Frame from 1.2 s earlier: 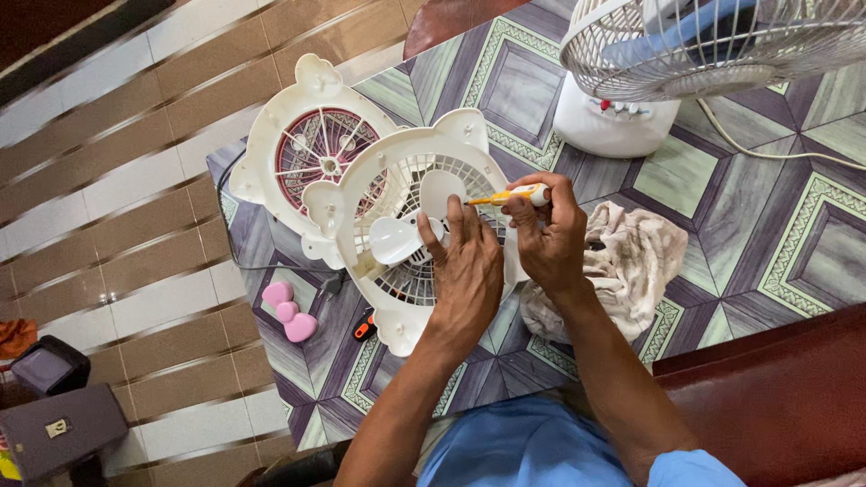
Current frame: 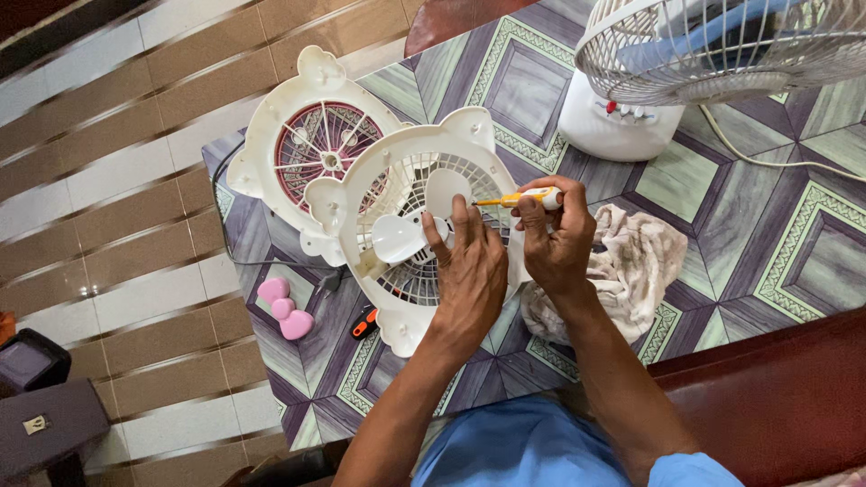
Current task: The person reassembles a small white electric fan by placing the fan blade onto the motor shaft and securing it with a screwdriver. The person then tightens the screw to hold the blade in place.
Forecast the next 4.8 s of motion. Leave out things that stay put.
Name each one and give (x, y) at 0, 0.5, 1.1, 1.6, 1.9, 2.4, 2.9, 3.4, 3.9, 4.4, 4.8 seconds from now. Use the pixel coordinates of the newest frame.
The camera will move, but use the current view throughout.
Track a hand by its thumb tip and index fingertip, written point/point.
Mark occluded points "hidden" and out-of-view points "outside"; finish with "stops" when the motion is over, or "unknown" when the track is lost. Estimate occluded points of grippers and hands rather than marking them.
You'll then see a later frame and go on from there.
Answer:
yellow and white screwdriver: (525, 199) (532, 201) (554, 203) (557, 223) (552, 237) (554, 244) (564, 259) (607, 269) (542, 237) (538, 238) (558, 278)
white fan housing with blade: (425, 233) (424, 231) (427, 222) (427, 222) (427, 222) (427, 222) (435, 202) (388, 186) (388, 189) (396, 194) (417, 205)
small screw: hidden (475, 204) (480, 208) (475, 227) (469, 232) hidden hidden hidden hidden hidden hidden
left hand: (490, 251)/(478, 220) (491, 257)/(479, 238) (470, 230)/(466, 207) (473, 233)/(474, 214) (459, 241)/(460, 221) (405, 250)/(391, 234) (393, 263)/(372, 239) (367, 270)/(345, 244) (367, 266)/(349, 239) (372, 262)/(356, 236) (378, 256)/(353, 233)
right hand: (523, 197)/(535, 186) (536, 197)/(545, 188) (578, 194)/(577, 188) (598, 214)/(591, 203) (594, 232)/(588, 215) (584, 238)/(590, 222) (595, 253)/(599, 239) (654, 260)/(651, 253) (545, 231)/(556, 223) (531, 236)/(544, 222) (562, 267)/(573, 257)

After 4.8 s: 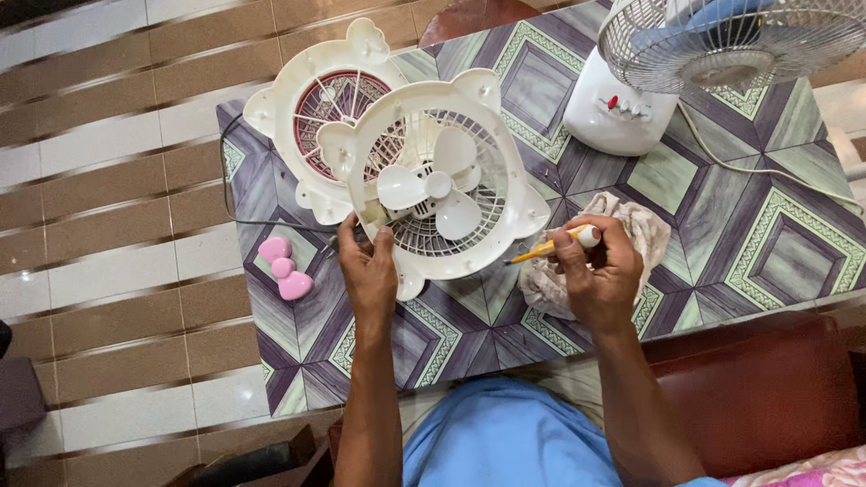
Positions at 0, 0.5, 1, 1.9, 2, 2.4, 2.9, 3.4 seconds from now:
yellow and white screwdriver: (556, 245) (553, 243) (557, 240) (522, 251) (518, 250) (510, 250) (501, 257) (509, 263)
left hand: (387, 230)/(362, 210) (483, 293)/(485, 285) (505, 280)/(503, 269) (423, 224)/(421, 210) (424, 225)/(422, 208) (420, 224)/(417, 203) (425, 221)/(415, 203) (461, 217)/(457, 208)
right hand: (561, 233)/(569, 228) (550, 229)/(563, 224) (560, 228)/(571, 224) (545, 258)/(557, 246) (540, 259)/(552, 247) (533, 258)/(547, 245) (501, 273)/(509, 244) (493, 276)/(492, 233)

